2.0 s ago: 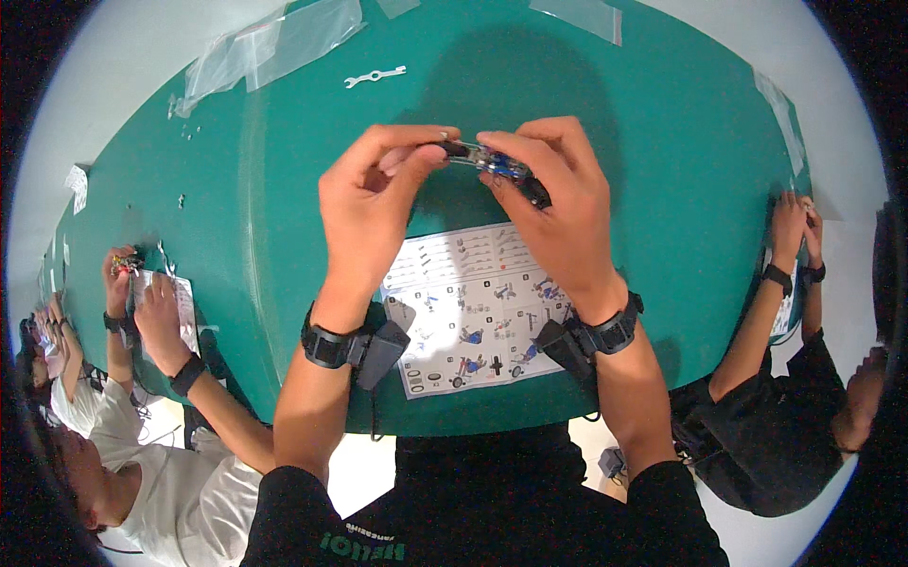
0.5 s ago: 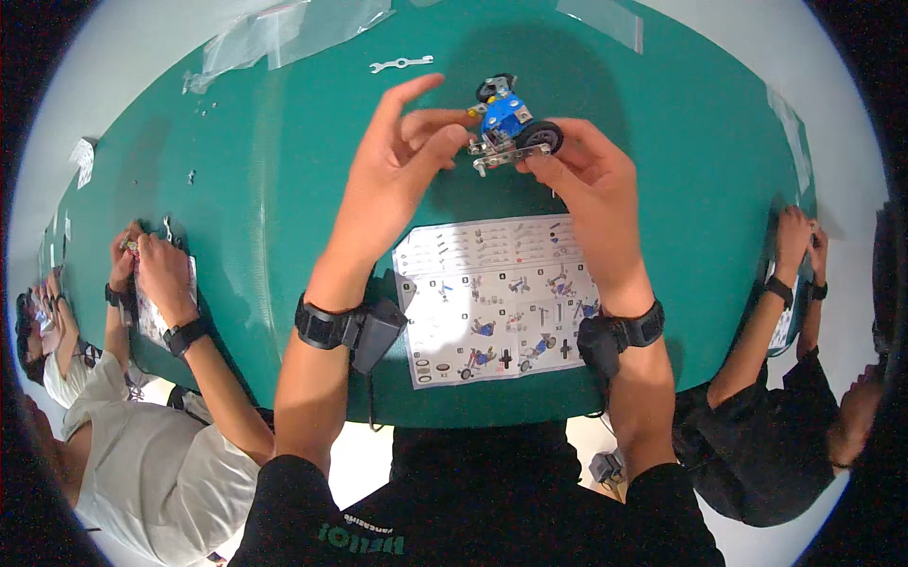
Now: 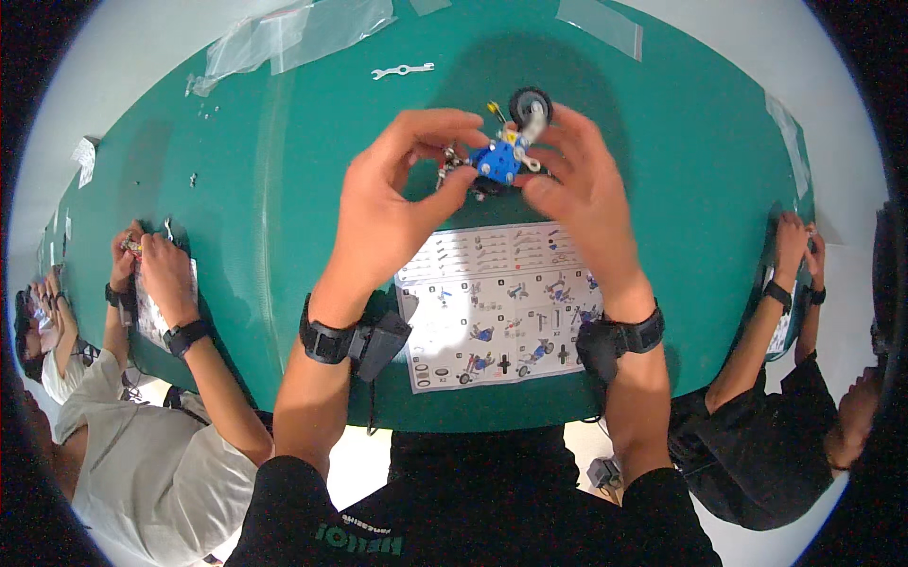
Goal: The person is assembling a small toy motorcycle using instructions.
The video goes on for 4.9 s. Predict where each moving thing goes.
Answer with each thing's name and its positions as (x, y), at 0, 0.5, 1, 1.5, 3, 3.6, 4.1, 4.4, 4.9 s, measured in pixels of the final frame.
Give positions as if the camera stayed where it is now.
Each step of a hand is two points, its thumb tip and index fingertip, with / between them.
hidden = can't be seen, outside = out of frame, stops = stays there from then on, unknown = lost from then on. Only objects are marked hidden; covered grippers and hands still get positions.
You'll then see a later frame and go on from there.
blue toy motorcycle: (498, 156) (481, 178) (486, 163) (487, 172) (483, 162) (483, 160) (488, 164) stops
left hand: (466, 170)/(467, 113) (445, 198)/(459, 138) (441, 176)/(447, 144) (444, 174)/(445, 151) (438, 169)/(441, 143) (434, 179)/(436, 141) (399, 180)/(419, 135) (394, 175)/(420, 138) (354, 138)/(373, 128)
right hand: (520, 172)/(537, 112) (519, 182)/(514, 161) (526, 177)/(524, 156) (527, 182)/(519, 164) (519, 180)/(521, 165) (516, 184)/(523, 156) (535, 196)/(540, 160) (555, 195)/(559, 164) (585, 170)/(591, 155)

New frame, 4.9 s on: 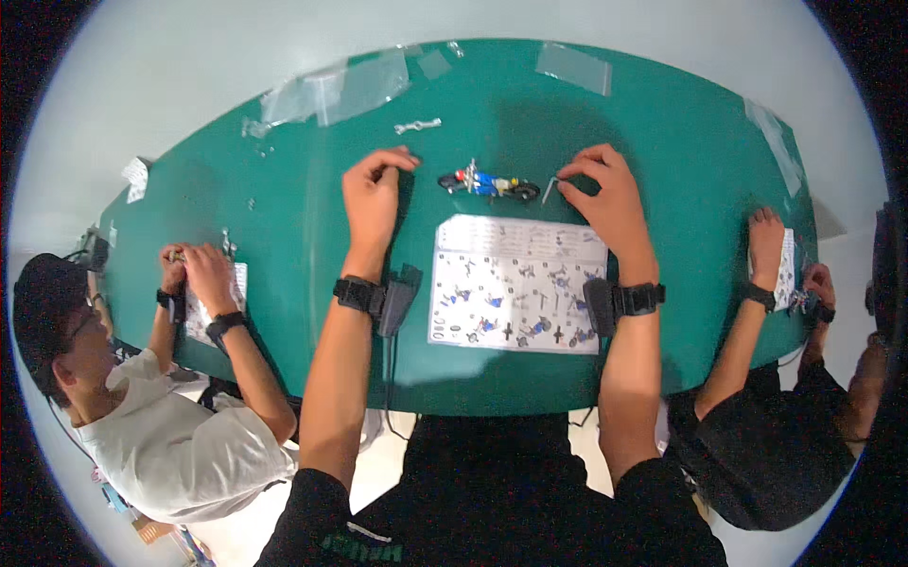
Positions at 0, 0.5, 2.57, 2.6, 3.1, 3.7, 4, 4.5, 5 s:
left hand: (392, 171)/(406, 164) (419, 187)/(434, 166) (447, 188)/(446, 165) (446, 187)/(446, 165) (445, 189)/(447, 166) (454, 184)/(445, 167) (452, 187)/(443, 171) stops
right hand: (565, 187)/(569, 175) (568, 163)/(573, 158) (525, 189)/(531, 170) (526, 189)/(531, 169) (519, 189)/(523, 168) (522, 186)/(520, 168) (522, 189)/(521, 173) (519, 188)/(520, 165) (518, 190)/(517, 175)

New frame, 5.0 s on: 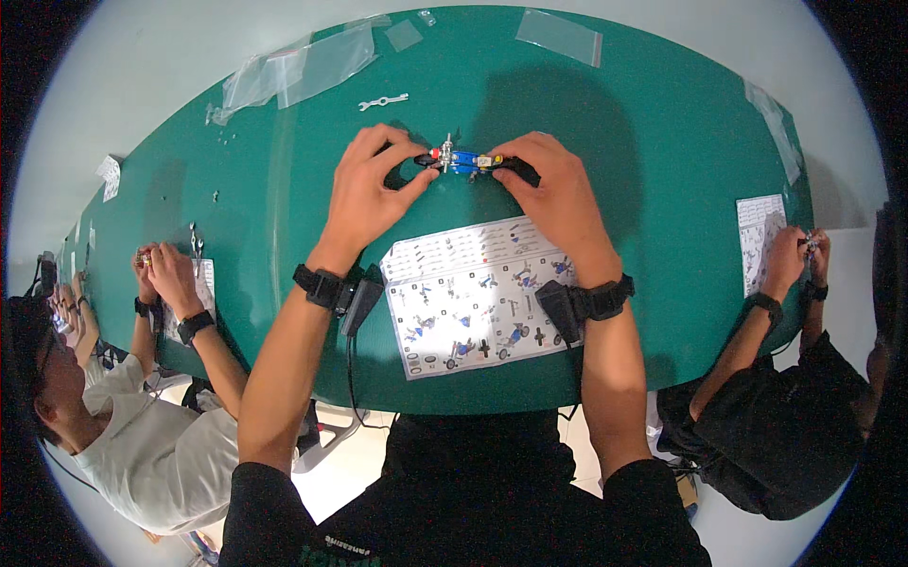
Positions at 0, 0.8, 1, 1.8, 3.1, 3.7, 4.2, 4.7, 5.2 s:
left hand: (426, 175)/(419, 152) (430, 167)/(418, 150) (435, 168)/(422, 149) (431, 168)/(420, 150) (417, 154)/(413, 143) (401, 148)/(394, 142) (399, 147)/(395, 132) stops

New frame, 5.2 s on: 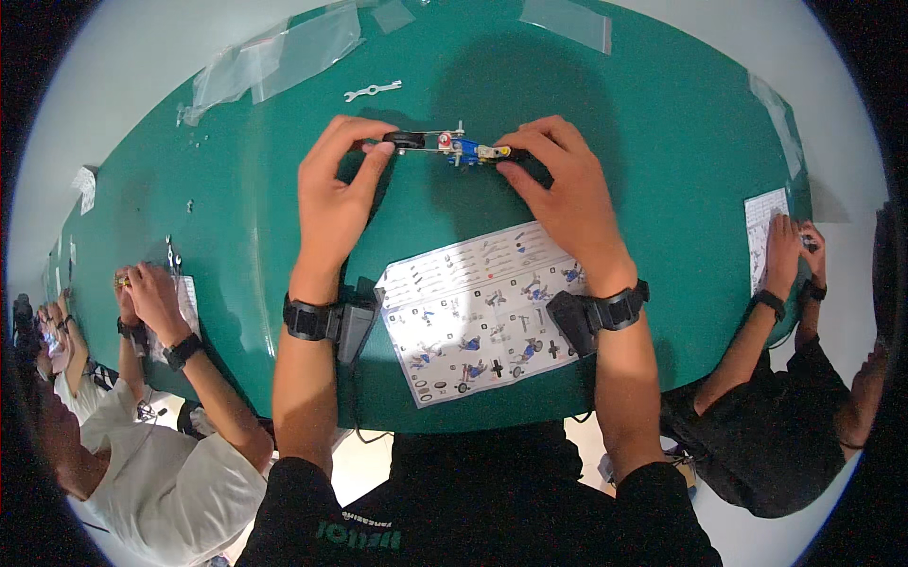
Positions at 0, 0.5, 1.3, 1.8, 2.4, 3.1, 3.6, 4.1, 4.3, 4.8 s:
blue toy motorcycle: (463, 150) (463, 149) (483, 146) (482, 152) (479, 160) (471, 154) (469, 168) (467, 165) (468, 160) (461, 159)
left hand: (384, 145)/(383, 130) (384, 154)/(388, 134) (375, 146)/(374, 121) (419, 177)/(414, 112) (416, 177)/(409, 162) (429, 181)/(424, 154) (439, 184)/(444, 149) (441, 185)/(442, 158) (445, 178)/(445, 148) (437, 168)/(433, 139)
right hand: (505, 168)/(505, 144) (507, 164)/(509, 145) (524, 167)/(529, 147) (519, 173)/(517, 149) (514, 172)/(513, 151) (506, 168)/(508, 143) (485, 184)/(484, 159) (480, 177)/(480, 154) (481, 171)/(481, 149) (482, 177)/(478, 145)

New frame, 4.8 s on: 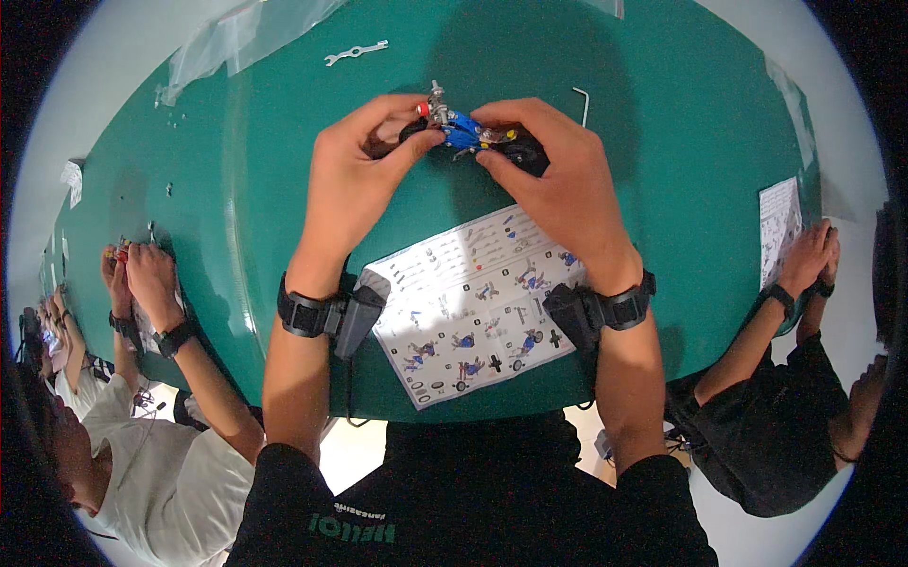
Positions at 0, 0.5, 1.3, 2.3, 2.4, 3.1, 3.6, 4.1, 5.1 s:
blue toy motorcycle: (460, 130) (458, 139) (461, 143) (450, 125) (451, 125) (443, 107) (445, 114) (454, 113) (440, 98)
left hand: (431, 140)/(427, 107) (436, 148)/(448, 120) (444, 154)/(451, 129) (416, 136)/(414, 86) (421, 135)/(417, 82) (431, 107)/(415, 100) (436, 116)/(425, 98) (449, 116)/(429, 101) (431, 105)/(422, 87)
right hand: (483, 152)/(479, 116) (475, 156)/(474, 122) (472, 156)/(475, 123) (506, 144)/(508, 114) (506, 142)/(507, 112) (508, 110)/(505, 91) (490, 116)/(489, 97) (499, 114)/(495, 98) (500, 111)/(499, 94)

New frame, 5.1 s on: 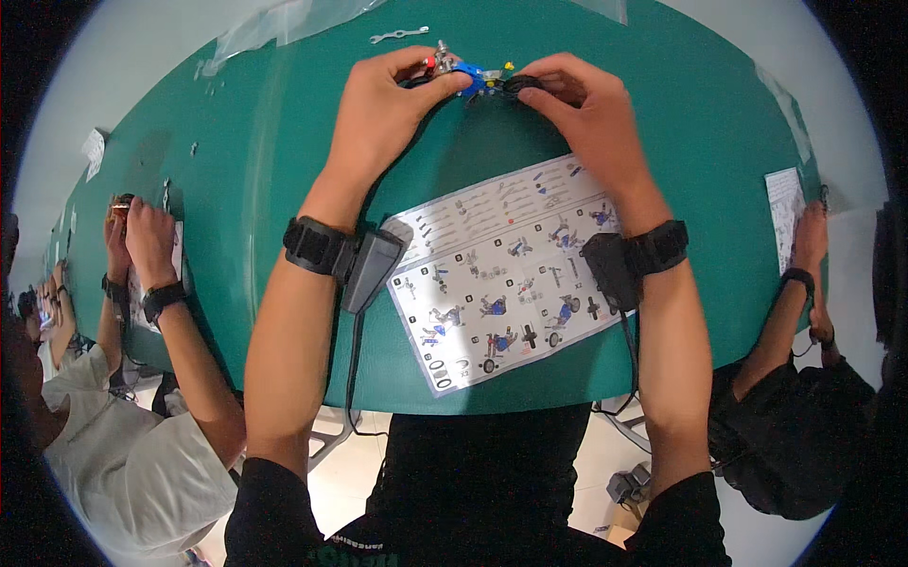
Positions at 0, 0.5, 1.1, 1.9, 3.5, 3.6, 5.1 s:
blue toy motorcycle: (470, 78) (474, 78) (474, 80) (485, 82) (499, 90) stops
left hand: (462, 81)/(454, 70) (472, 86)/(457, 72) (478, 100)/(468, 73) (476, 94)/(470, 74) (456, 104)/(457, 76) (456, 104)/(456, 76) (448, 105)/(453, 74)
right hand: (524, 90)/(523, 77) (517, 101)/(522, 75) (523, 98)/(522, 76) (539, 102)/(533, 71) (536, 107)/(538, 76) (535, 107)/(539, 76) (543, 100)/(546, 73)

